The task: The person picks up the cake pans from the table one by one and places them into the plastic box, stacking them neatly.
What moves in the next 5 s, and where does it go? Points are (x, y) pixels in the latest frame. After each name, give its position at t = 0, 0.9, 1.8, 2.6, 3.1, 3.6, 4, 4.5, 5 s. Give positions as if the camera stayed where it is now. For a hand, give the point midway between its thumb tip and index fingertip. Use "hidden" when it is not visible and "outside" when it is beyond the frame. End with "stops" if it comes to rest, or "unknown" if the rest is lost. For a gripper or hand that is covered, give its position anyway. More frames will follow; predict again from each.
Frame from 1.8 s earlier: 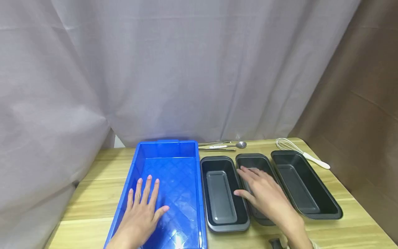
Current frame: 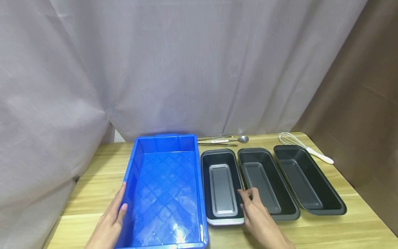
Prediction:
dark gray loaf pan: (223, 187) (224, 185) (220, 169) (164, 173) (159, 178) stops
right hand: (247, 194) (236, 203) (237, 185) (183, 179) (176, 186) (177, 191) (177, 193) (177, 189) (229, 189)

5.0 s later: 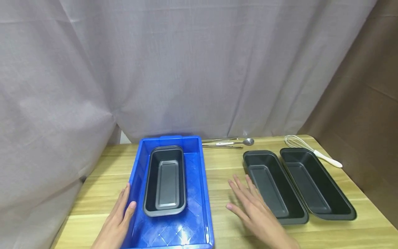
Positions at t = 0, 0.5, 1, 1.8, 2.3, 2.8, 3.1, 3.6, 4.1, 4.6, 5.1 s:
dark gray loaf pan: (274, 186) (274, 186) (272, 187) (262, 187) (260, 188) (260, 186) (255, 186) (236, 176) (197, 173) (167, 178) (164, 179)
right hand: (234, 191) (286, 190) (301, 195) (283, 198) (281, 200) (280, 204) (275, 203) (256, 194) (218, 188) (186, 190) (180, 189)

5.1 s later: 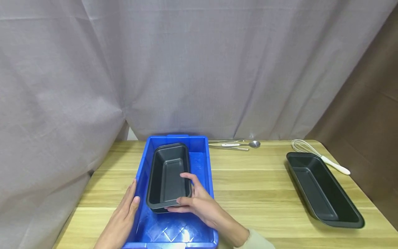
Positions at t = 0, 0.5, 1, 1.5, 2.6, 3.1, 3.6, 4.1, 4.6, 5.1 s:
dark gray loaf pan: (323, 189) (323, 189) (323, 189) (323, 189) (323, 189) (323, 189) (323, 189) (320, 189) (318, 189) (310, 186)
right hand: (186, 187) (184, 187) (186, 187) (186, 190) (243, 184) (289, 184) (330, 187) unknown

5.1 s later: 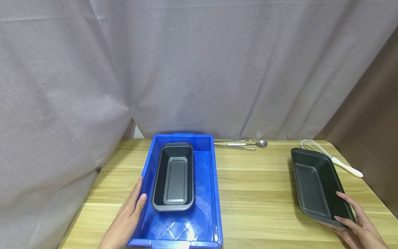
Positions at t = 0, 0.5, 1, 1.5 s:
dark gray loaf pan: (320, 187) (287, 177) (241, 165) (189, 168)
right hand: (341, 200) (308, 191) (260, 179) (210, 179)

